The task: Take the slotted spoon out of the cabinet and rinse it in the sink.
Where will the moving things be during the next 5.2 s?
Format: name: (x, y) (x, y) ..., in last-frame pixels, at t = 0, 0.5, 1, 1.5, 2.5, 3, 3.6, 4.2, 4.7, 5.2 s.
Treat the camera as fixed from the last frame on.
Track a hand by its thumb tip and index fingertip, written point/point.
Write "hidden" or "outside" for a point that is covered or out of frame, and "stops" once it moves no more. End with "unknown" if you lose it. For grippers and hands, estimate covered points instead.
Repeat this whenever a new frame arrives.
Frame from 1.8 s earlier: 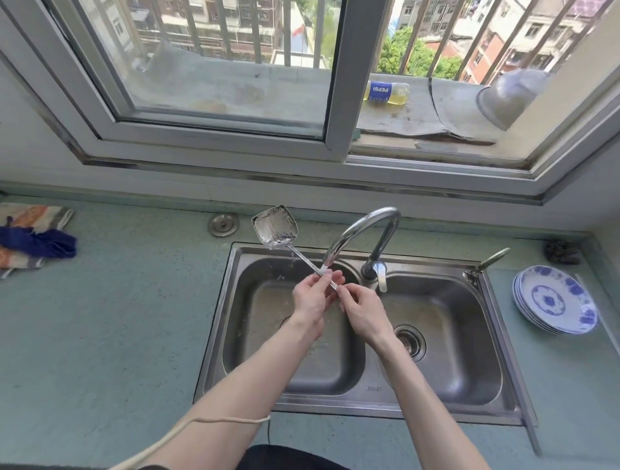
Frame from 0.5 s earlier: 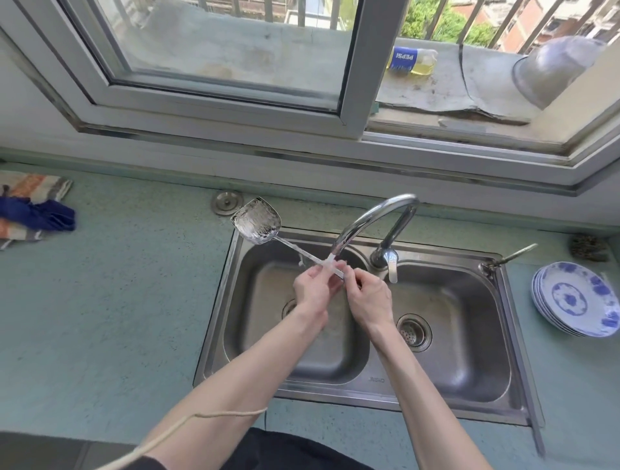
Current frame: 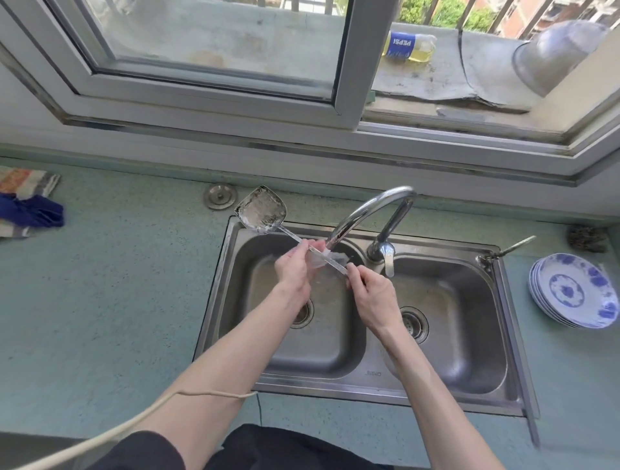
metal slotted spoon: (300, 240) (306, 239) (297, 247) (270, 243) (262, 237) (252, 240) (284, 245) (331, 271) (334, 275) (351, 297)
left hand: (309, 244)/(315, 245) (310, 240)/(300, 238) (330, 264)/(326, 262) (283, 244)/(278, 244) (281, 240)/(272, 240) (267, 242)/(261, 242) (301, 248)/(297, 249) (317, 257)/(320, 257) (341, 275)/(336, 273) (306, 268)/(305, 273)
right hand: (351, 266)/(356, 290) (358, 271)/(365, 296) (342, 271)/(346, 294) (335, 272)/(329, 283) (335, 253)/(341, 273) (328, 252)/(326, 266) (317, 254)/(324, 276) (368, 296)/(369, 321) (367, 297)/(364, 322) (395, 315)/(403, 340)

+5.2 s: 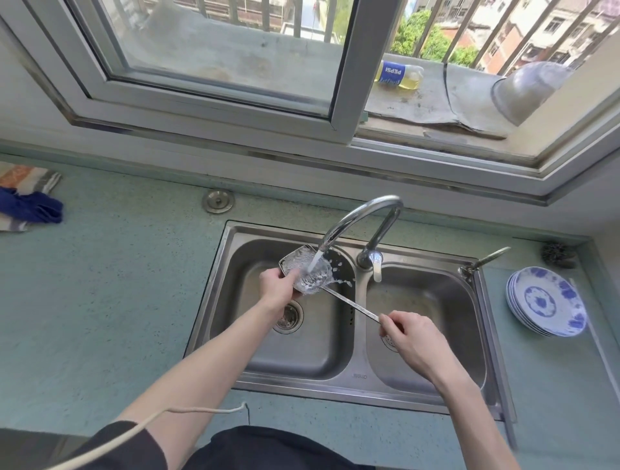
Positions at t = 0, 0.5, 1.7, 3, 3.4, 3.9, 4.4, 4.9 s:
metal slotted spoon: (341, 298) (352, 297) (317, 275) (311, 258) (321, 249) (323, 270) (307, 239) (308, 248)
left hand: (299, 270)/(297, 276) (297, 272)/(299, 276) (321, 275)/(324, 276) (333, 280)/(324, 272) (337, 268)/(332, 263) (307, 249)/(313, 251) (342, 271)/(343, 269) (329, 260)/(329, 260)
right hand: (382, 314)/(388, 338) (399, 319)/(410, 341) (357, 300)/(361, 324) (350, 290)/(350, 310) (363, 286)/(368, 309) (369, 304)/(381, 332) (343, 269)/(332, 276) (343, 276)/(343, 296)

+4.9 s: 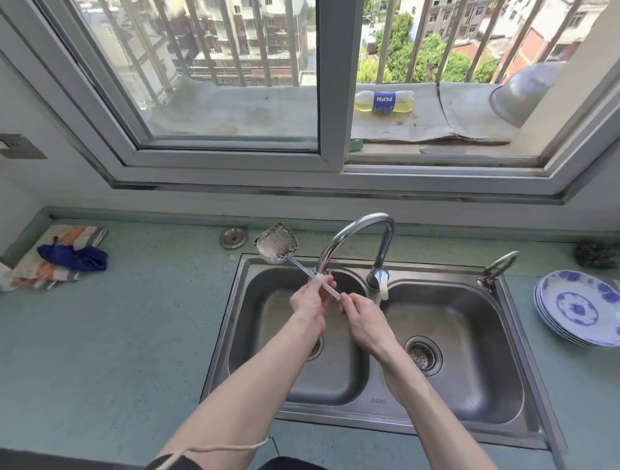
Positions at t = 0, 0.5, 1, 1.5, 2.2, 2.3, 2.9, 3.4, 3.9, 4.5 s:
metal slotted spoon: (308, 271) (338, 297) (349, 312) (348, 316) (351, 313) (351, 314) (353, 316) (353, 314) (350, 312) (358, 304)
left hand: (330, 281)/(331, 281) (333, 285)/(334, 285) (332, 296)/(335, 298) (313, 296)/(305, 300) (305, 295)/(307, 297) (310, 293)/(314, 294) (303, 288)/(308, 284) (309, 286)/(314, 281) (309, 276)/(313, 277) (315, 270)/(313, 259)
right hand: (343, 295)/(344, 315) (373, 315)/(375, 341) (395, 340)/(397, 368) (404, 334)/(409, 365) (399, 333)/(412, 351) (399, 339)/(409, 354) (408, 359)/(405, 367) (409, 343)/(399, 363) (402, 343)/(391, 361) (418, 330)/(423, 365)

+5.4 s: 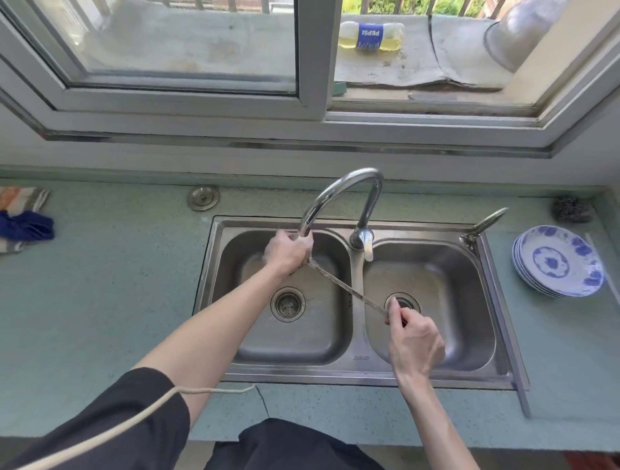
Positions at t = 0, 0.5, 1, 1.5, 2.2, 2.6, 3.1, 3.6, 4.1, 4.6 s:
metal slotted spoon: (332, 278) (334, 279) (341, 276) (339, 280) (334, 263) (322, 263) (318, 262) (298, 246) (302, 256) (293, 234)
left hand: (311, 230)/(294, 238) (301, 233)/(294, 239) (311, 225)/(305, 235) (284, 233)/(293, 240) (275, 239)/(290, 240) (281, 230)/(309, 235) (294, 236)/(306, 237) (319, 256)/(326, 256) (278, 231)/(291, 233) (313, 247)/(316, 245)
right hand: (395, 302)/(393, 328) (405, 298)/(397, 323) (412, 297)/(405, 326) (412, 296)/(403, 321) (403, 290)/(393, 317) (383, 290)/(381, 318) (373, 282)/(370, 308) (350, 282)/(349, 303) (353, 291)/(356, 319) (341, 272)/(335, 298)

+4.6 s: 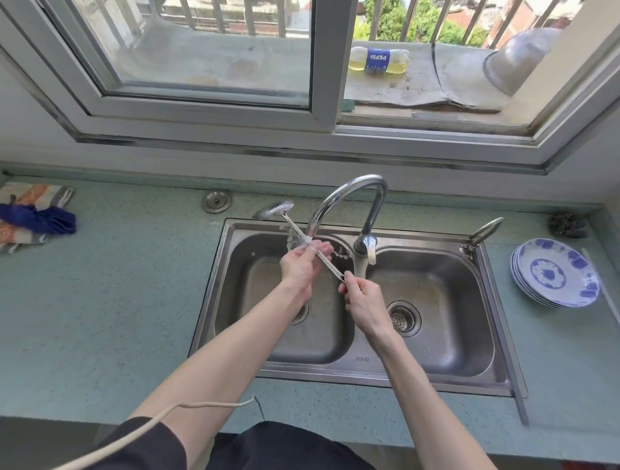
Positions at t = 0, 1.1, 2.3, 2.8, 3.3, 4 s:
metal slotted spoon: (301, 234) (304, 245) (309, 255) (302, 234) (290, 223) (274, 217)
left hand: (319, 247)/(322, 246) (302, 235)/(304, 234) (294, 232)/(298, 234) (322, 249)/(323, 251) (327, 255)/(322, 251) (311, 246)/(316, 244)
right hand: (345, 270)/(338, 295) (352, 280)/(345, 305) (356, 298)/(349, 322) (343, 275)/(334, 297) (338, 267)/(328, 287) (332, 252)/(321, 265)

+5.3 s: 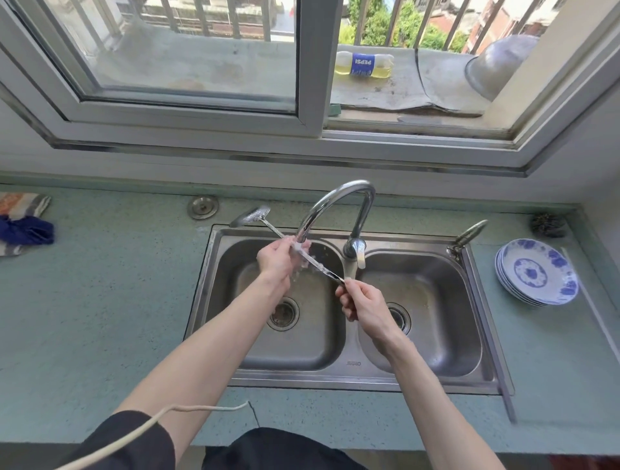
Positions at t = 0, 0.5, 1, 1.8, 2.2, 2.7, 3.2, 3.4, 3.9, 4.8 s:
metal slotted spoon: (284, 237) (292, 244) (299, 256) (295, 247) (300, 257) (294, 240) (296, 243) (297, 248) (298, 268) (308, 259)
left hand: (293, 240)/(298, 242) (305, 252)/(312, 252) (287, 238)/(293, 242) (306, 250)/(306, 249) (292, 246)/(295, 245) (311, 257)/(313, 256) (305, 250)/(312, 252) (301, 247)/(308, 248) (297, 260)/(300, 260) (312, 255)/(315, 256)
right hand: (346, 279)/(337, 295) (330, 275)/(335, 299) (340, 289)/(344, 313) (334, 282)/(332, 304) (342, 291)/(337, 311) (330, 276)/(324, 295) (331, 281)/(324, 297) (332, 285)/(325, 302) (338, 302)/(332, 323) (346, 299)/(338, 319)

